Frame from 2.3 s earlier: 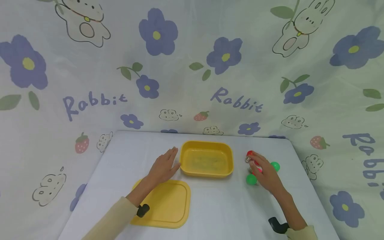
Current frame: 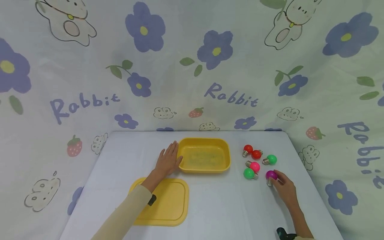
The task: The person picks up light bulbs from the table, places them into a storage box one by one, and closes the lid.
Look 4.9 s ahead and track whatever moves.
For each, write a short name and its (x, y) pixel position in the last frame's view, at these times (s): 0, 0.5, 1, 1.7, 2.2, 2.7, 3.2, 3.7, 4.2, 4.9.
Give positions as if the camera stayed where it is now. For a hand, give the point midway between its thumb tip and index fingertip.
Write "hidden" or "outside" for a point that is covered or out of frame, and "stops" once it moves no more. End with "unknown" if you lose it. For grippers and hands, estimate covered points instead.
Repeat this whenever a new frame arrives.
purple light bulb: (271, 177) (270, 176) (270, 176) (253, 163) (227, 159) (206, 151) (195, 147) (193, 147) (191, 149) (190, 149)
right hand: (268, 176) (264, 175) (266, 176) (248, 164) (220, 159) (199, 151) (187, 147) (186, 147) (183, 148) (182, 149)

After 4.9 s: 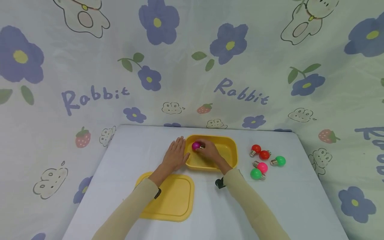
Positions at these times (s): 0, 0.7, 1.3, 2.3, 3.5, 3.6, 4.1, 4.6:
right hand: (189, 145) (190, 145) (199, 143) (244, 155) (259, 166) stops

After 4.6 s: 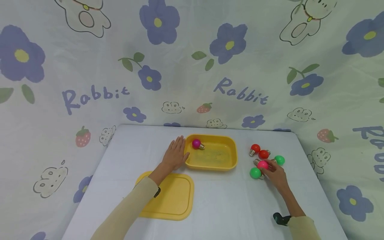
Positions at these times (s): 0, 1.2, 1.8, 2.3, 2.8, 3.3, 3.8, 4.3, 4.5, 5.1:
pink light bulb: (262, 165) (243, 149) (224, 144) (217, 143) (214, 145) stops
right hand: (258, 165) (238, 149) (219, 144) (211, 143) (208, 145) (207, 145) (207, 146) (205, 145) (206, 146) (213, 143)

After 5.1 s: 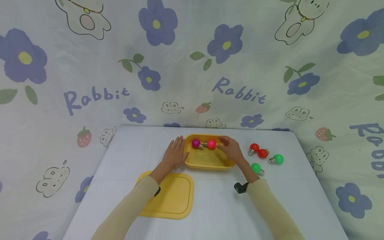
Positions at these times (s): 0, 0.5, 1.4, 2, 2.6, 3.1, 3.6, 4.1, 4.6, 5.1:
green light bulb: (256, 169) (256, 169) (256, 169) (256, 169) (256, 168) (248, 160) (235, 153) (223, 149) (214, 150) (210, 151)
right hand: (212, 143) (232, 149) (252, 166) (251, 168) (251, 168) (243, 161) (229, 153) (217, 149) (207, 150) (203, 150)

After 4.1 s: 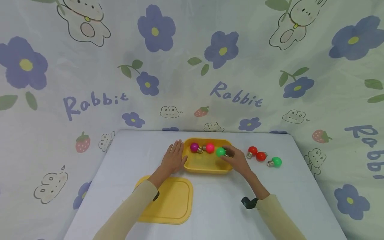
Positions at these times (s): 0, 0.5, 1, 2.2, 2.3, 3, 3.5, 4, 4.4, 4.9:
green light bulb: (221, 152) (212, 153) (208, 154) (205, 153) stops
right hand: (215, 152) (205, 153) (202, 154) (199, 154) (199, 154) (200, 153) (213, 153) (242, 162) (261, 160) (269, 157)

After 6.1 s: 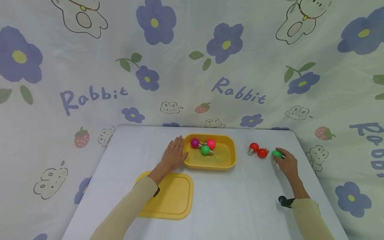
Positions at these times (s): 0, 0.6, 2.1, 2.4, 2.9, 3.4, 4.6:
green light bulb: (277, 155) (264, 148) (226, 145) (222, 145) (218, 148) stops
right hand: (271, 154) (258, 147) (218, 144) (213, 145) (210, 148) (211, 150) (212, 151)

